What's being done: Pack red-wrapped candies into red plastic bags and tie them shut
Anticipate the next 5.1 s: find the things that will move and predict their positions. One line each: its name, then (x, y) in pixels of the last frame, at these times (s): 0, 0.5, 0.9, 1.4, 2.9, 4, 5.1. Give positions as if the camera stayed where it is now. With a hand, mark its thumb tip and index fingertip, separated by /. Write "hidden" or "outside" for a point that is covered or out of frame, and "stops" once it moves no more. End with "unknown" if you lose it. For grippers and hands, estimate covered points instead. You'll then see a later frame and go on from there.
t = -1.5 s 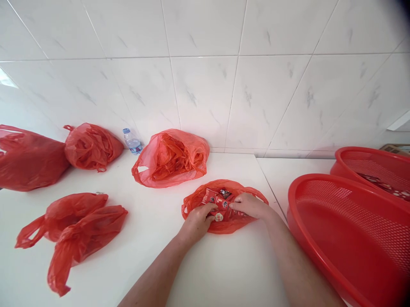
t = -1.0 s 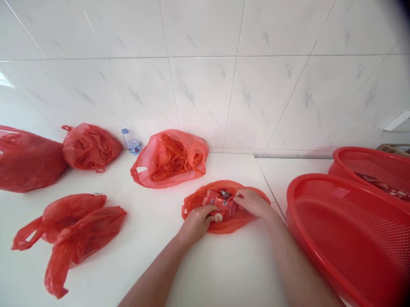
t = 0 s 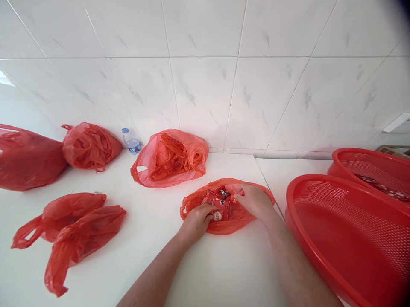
small red and gold candy: hidden hidden hidden (214, 205) (234, 199) (220, 201) hidden
left hand: (209, 216)/(222, 210) (211, 214)/(216, 203) (215, 213)/(213, 201) (209, 209)/(204, 196) (201, 202)/(206, 199) (205, 204)/(209, 195) (196, 200)/(196, 198)
right hand: (238, 195)/(239, 196) (222, 205)/(224, 206) (221, 188)/(220, 196) (214, 193)/(208, 196) (238, 194)/(234, 195) (222, 202)/(219, 197) (226, 205)/(226, 200)

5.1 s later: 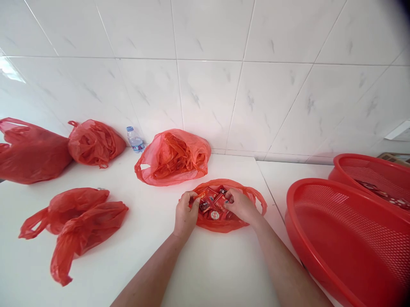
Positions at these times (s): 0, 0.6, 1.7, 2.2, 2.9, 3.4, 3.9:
small dark red candy: (222, 191) (222, 191) (225, 190) (216, 197) (224, 197) hidden hidden
small red and gold candy: hidden (210, 207) hidden (201, 198) (210, 208) hidden hidden
left hand: (197, 199)/(197, 197) (206, 205)/(211, 201) (210, 215)/(216, 210) (202, 199)/(198, 192) (191, 204)/(179, 192) (192, 169)/(187, 157) (175, 153)/(163, 133)
right hand: (226, 205)/(226, 200) (233, 195)/(230, 193) (226, 192)/(226, 187) (220, 200)/(217, 192) (258, 204)/(263, 188) (270, 196)/(270, 202) (316, 186)/(306, 189)

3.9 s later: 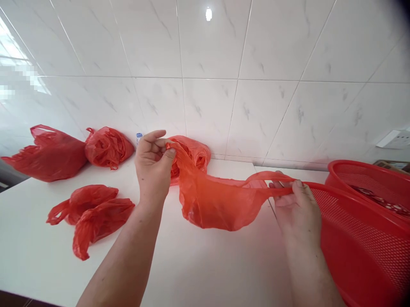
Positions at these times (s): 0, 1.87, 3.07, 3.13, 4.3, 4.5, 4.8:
red plastic bag with candies: (219, 200) (211, 219) (212, 220) (213, 221) (214, 210) (216, 215) (213, 220)
right hand: (295, 182)/(288, 185) (211, 192)/(204, 188) (210, 201)/(208, 196) (211, 200)/(209, 199) (235, 187)/(231, 186) (218, 196)/(216, 192) (209, 205)/(209, 204)

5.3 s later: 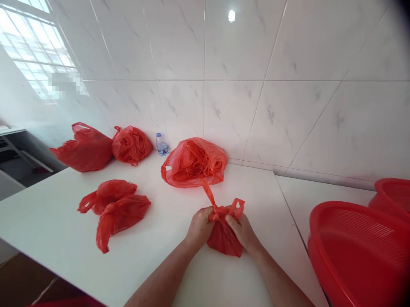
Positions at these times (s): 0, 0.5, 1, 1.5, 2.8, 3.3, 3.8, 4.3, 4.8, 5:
red plastic bag with candies: (224, 231) (146, 195) (145, 186) stops
empty red plastic bag: hidden hidden hidden hidden (194, 157) (202, 176) (211, 182) (232, 194) (243, 219) (248, 230)
left hand: (212, 218)/(211, 223) (142, 193)/(141, 193) (156, 202)/(155, 192) (183, 196)/(186, 191) (197, 157)/(197, 152) (206, 191)/(200, 193) (197, 182)/(201, 170) (202, 176)/(205, 162) (204, 206)/(214, 194) (214, 239)/(221, 213)
right hand: (227, 213)/(222, 216) (227, 208)/(223, 214) (225, 211)/(223, 215) (224, 213)/(222, 215) (225, 213)/(222, 215) (206, 199)/(213, 183) (222, 195)/(220, 200) (255, 213)/(256, 225) (289, 248)/(289, 251) (297, 262)/(297, 263)

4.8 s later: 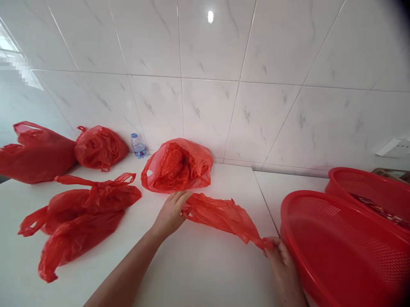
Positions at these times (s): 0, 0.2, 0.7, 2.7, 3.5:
empty red plastic bag: (223, 217) (228, 227) (225, 227) (222, 249) (216, 238)
left hand: (185, 209)/(194, 195) (196, 241)/(202, 214) (191, 224)/(194, 229) (202, 271)/(213, 266) (196, 239)/(216, 223)
right hand: (264, 239)/(265, 241) (271, 251)/(272, 252) (266, 270)/(270, 260) (240, 217)/(236, 224) (231, 240)/(225, 221)

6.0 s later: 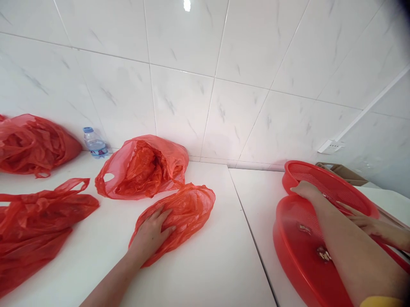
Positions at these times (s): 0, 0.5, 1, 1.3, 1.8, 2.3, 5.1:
empty red plastic bag: (178, 218) (178, 218) (178, 220) (178, 221) (191, 241) (183, 235) (194, 218)
red plastic basket with candies: (303, 187) (290, 183) (274, 199) (292, 223) (297, 232) stops
left hand: (170, 225)/(171, 210) (171, 224)/(171, 210) (174, 232)/(172, 211) (174, 232)/(172, 211) (177, 249)/(191, 226) (146, 253)/(147, 268) (157, 218)/(154, 211)

